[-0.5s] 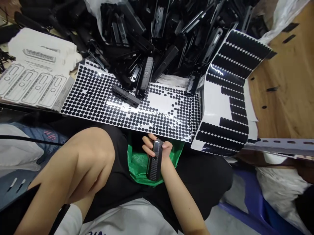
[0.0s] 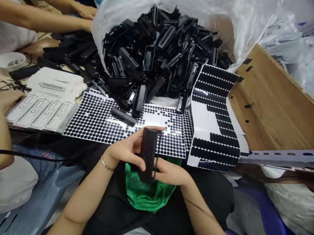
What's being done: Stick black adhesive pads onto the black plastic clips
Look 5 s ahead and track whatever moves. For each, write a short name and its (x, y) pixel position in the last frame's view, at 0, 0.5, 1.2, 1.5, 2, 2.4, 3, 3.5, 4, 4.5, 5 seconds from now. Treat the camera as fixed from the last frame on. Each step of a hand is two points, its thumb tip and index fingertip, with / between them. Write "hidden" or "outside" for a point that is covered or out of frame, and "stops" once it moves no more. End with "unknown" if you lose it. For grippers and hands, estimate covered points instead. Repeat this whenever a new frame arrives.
black plastic clip: (149, 155) (151, 128) (153, 129) (153, 130) (154, 128) (149, 121) stops
sheet of black adhesive strips: (213, 117) (213, 117) (211, 115) (213, 116) (215, 115) (213, 110) stops
black adhesive strip: hidden hidden hidden hidden hidden (178, 124) (162, 124) (161, 124) hidden hidden hidden
left hand: (146, 171)/(162, 128) (156, 130)/(154, 116) (156, 128)/(154, 119) (155, 127)/(154, 119) (156, 129)/(153, 123) (150, 125)/(148, 124) (150, 128)/(146, 122) stops
right hand: (145, 173)/(139, 169) (162, 123)/(160, 122) (201, 128)/(202, 120) (208, 133)/(206, 125) (212, 125)/(215, 129) (186, 123)/(185, 126) (166, 121)/(167, 127) (166, 121)/(166, 127) stops

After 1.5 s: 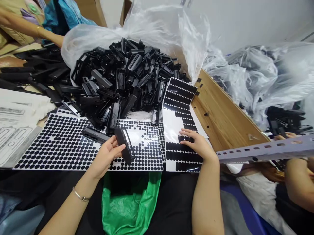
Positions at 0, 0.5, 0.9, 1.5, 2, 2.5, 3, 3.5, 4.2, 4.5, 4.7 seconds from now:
black plastic clip: (125, 145) (126, 144) (120, 137) (116, 139) stops
black adhesive strip: hidden hidden (144, 138) (130, 139) (130, 139) hidden hidden hidden hidden hidden hidden
left hand: (126, 142)/(127, 134) (127, 144)/(126, 138) (120, 141)/(119, 140) (120, 144)/(116, 138) stops
right hand: (179, 140)/(176, 133) (179, 133)/(182, 136) (150, 137)/(151, 139) (133, 136)/(135, 142) (133, 136)/(135, 142) (134, 137)/(135, 141) (134, 139)/(135, 141) (134, 138)/(135, 141) (135, 140)/(135, 142) stops

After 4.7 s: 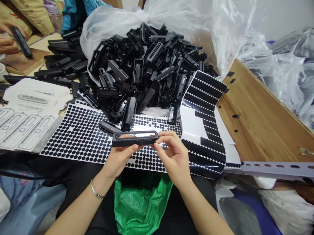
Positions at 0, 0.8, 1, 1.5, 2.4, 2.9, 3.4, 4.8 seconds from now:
black plastic clip: (135, 138) (127, 135) (128, 135) (129, 135) (138, 138) (145, 152) hidden hidden
black plastic clip: (110, 128) (110, 128) (110, 128) (110, 128) (110, 128) (112, 131) (119, 137) (148, 151)
left hand: (138, 144)/(135, 136) (137, 138)/(134, 135) (138, 138)/(135, 136) (139, 139)/(137, 130) (137, 136)/(140, 133) (119, 136)/(126, 130) (112, 139)/(122, 132) (153, 154)/(149, 143)
right hand: (156, 143)/(156, 144) (146, 141)/(145, 143) (146, 141)/(147, 144) (146, 142)/(152, 125) (153, 137)/(142, 131) (152, 166)/(145, 156) (169, 144)/(163, 140) (165, 145)/(164, 150)

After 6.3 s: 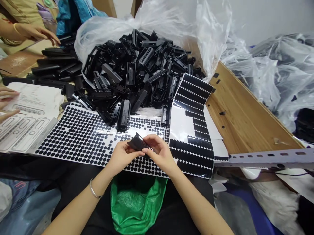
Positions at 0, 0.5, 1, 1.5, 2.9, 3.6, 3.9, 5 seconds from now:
black plastic clip: (140, 144) (141, 146) (141, 145) (137, 140) (138, 141) (138, 141) (139, 141) (136, 138)
sheet of black adhesive strips: (190, 122) (190, 122) (191, 124) (186, 128) stops
black adhesive strip: hidden hidden (193, 139) (190, 129) hidden hidden hidden hidden
left hand: (148, 153)/(144, 147) (146, 154)/(140, 150) (147, 152)/(139, 149) (143, 144)/(139, 139) (143, 146)/(139, 140) (145, 150)/(139, 143) (145, 150)/(139, 144) (146, 148)/(142, 138)
right hand: (142, 148)/(144, 140) (188, 142)/(187, 133) (188, 139)/(188, 138) (193, 130)/(193, 134) (152, 145)/(156, 150) (151, 148)/(156, 152) (151, 148)/(156, 152) (150, 149)/(151, 152)

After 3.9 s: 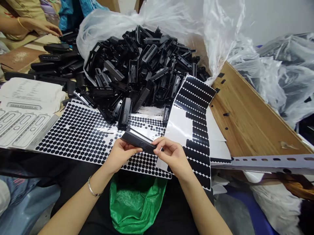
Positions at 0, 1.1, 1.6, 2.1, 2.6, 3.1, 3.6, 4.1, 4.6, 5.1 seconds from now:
black plastic clip: (140, 140) (137, 138) (137, 139) (138, 139) (136, 140) (134, 138) (134, 139) (143, 191) hidden hidden
black plastic clip: (125, 113) (125, 113) (125, 113) (125, 113) (125, 113) (125, 113) (125, 113) (124, 112) (123, 118) (120, 133)
left hand: (145, 150)/(139, 144) (147, 148)/(143, 137) (146, 147)/(141, 140) (145, 147)/(140, 143) (144, 148)/(140, 146) (140, 141)/(140, 134) (144, 145)/(138, 142) (130, 119)/(128, 113) (120, 121)/(125, 112) (104, 107)/(103, 111)
right hand: (152, 148)/(157, 152) (151, 149)/(152, 152) (151, 150)/(152, 153) (151, 150)/(154, 154) (151, 148)/(154, 153) (143, 158)/(148, 133) (143, 150)/(141, 142) (153, 187)/(142, 178) (156, 139)/(152, 135) (156, 134)/(154, 137)

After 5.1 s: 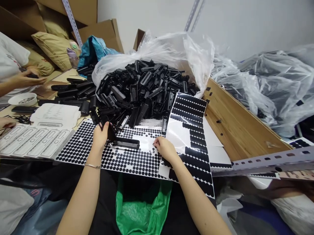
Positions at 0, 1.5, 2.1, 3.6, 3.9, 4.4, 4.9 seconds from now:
black plastic clip: (108, 129) (135, 138) (135, 139) (122, 131) (125, 130) (139, 136) (139, 138)
sheet of black adhesive strips: (187, 138) (187, 138) (187, 138) (183, 141) (183, 142) (165, 135) (165, 135)
left hand: (111, 121)/(110, 125) (133, 129)/(142, 127) (133, 130)/(142, 129) (125, 130)/(121, 128) (129, 131)/(124, 127) (142, 139)/(140, 136) (144, 142)/(139, 138)
right hand: (156, 143)/(154, 145) (139, 138)/(139, 140) (138, 138)/(139, 141) (185, 154)/(184, 153) (186, 148)/(187, 150) (155, 138)/(156, 142) (155, 139)/(156, 144)

